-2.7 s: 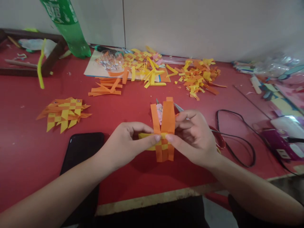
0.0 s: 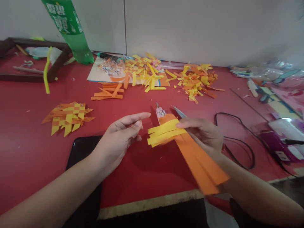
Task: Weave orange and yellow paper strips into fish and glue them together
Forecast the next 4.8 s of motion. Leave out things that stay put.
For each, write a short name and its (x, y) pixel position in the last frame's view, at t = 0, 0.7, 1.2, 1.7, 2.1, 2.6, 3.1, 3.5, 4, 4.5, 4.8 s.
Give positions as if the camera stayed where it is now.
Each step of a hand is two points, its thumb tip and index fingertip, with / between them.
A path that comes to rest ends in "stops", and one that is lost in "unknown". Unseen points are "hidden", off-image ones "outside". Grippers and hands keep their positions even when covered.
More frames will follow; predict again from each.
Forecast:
orange and yellow woven paper strips with long loose ends: (173, 129) (159, 143) (158, 143) (151, 141) (154, 150) (153, 148) (154, 145) (155, 149) stops
pink hot glue gun: (161, 114) (161, 114) (161, 114) (161, 114) (169, 124) (186, 119) (189, 117) stops
left hand: (145, 122)/(146, 116) (163, 140)/(156, 128) (164, 142)/(160, 137) (154, 137)/(151, 137) (156, 146)/(151, 144) (151, 145)/(152, 141) (149, 146)/(150, 136) (151, 158)/(149, 153) (158, 165)/(150, 157) (158, 167)/(152, 157) (155, 165)/(151, 158)
right hand: (183, 131)/(179, 128) (167, 143)/(163, 139) (169, 140)/(168, 130) unknown

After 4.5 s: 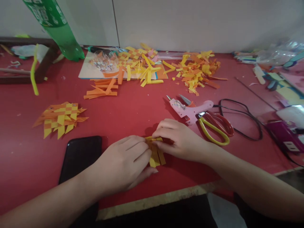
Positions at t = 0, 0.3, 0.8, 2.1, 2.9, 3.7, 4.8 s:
left hand: (156, 166)/(150, 155) (153, 163)/(149, 156) (155, 166)/(150, 155) (156, 167)/(151, 155) (157, 171)/(155, 157) (154, 164)/(152, 152) (156, 174)/(157, 152)
right hand: (154, 141)/(153, 141) (153, 139)/(154, 141) (154, 136)/(156, 141) (155, 139)/(153, 139) (156, 138)/(154, 138) (165, 141)/(164, 140) (165, 137)/(165, 139)

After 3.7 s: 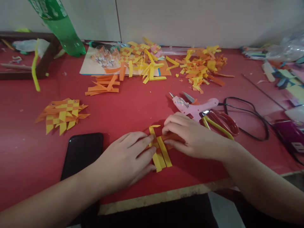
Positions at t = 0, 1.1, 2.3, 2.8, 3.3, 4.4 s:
orange and yellow woven paper strips with long loose ends: (157, 144) (159, 143) (158, 136) (154, 133) stops
left hand: (155, 163)/(153, 150) (157, 172)/(159, 150) (159, 177)/(156, 148) (142, 158)/(153, 150) (148, 148)/(147, 146) (149, 151)/(151, 147)
right hand: (167, 139)/(166, 139) (167, 136)/(167, 137) (162, 129)/(154, 127) (159, 136)/(153, 137) (164, 142)/(155, 144) (168, 136)/(160, 139)

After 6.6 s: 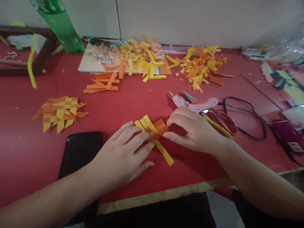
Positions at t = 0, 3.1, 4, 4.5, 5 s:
pink hot glue gun: (191, 106) hidden (179, 129) (180, 129) (182, 129)
left hand: (152, 158)/(154, 143) (159, 171)/(150, 140) (158, 166)/(151, 139) stops

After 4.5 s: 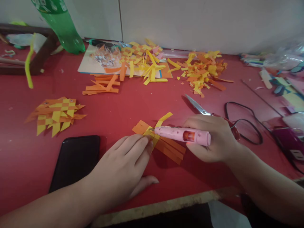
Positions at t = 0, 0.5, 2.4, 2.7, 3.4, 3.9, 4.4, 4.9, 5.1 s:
pink hot glue gun: (181, 134) (183, 134) hidden (206, 107) (189, 110) stops
left hand: (158, 175)/(152, 145) (158, 175)/(151, 144) (156, 171)/(153, 144) (155, 169)/(149, 140) (156, 167)/(148, 137) (154, 163)/(145, 139) (155, 170)/(151, 155) stops

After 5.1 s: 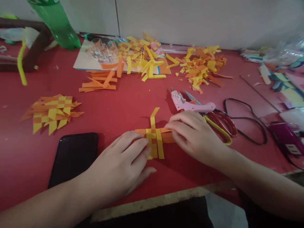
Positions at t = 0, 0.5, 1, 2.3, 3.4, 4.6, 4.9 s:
left hand: (153, 165)/(149, 152) (153, 165)/(149, 153) (153, 164)/(149, 152) (164, 204)/(156, 145) (164, 193)/(154, 144) (162, 180)/(145, 145) (162, 179)/(146, 145)
right hand: (174, 129)/(166, 130) (164, 132)/(165, 131) (166, 133)/(166, 136) (167, 136)/(167, 140) (168, 135)/(168, 140) (156, 146)/(150, 135) (157, 144)/(150, 133)

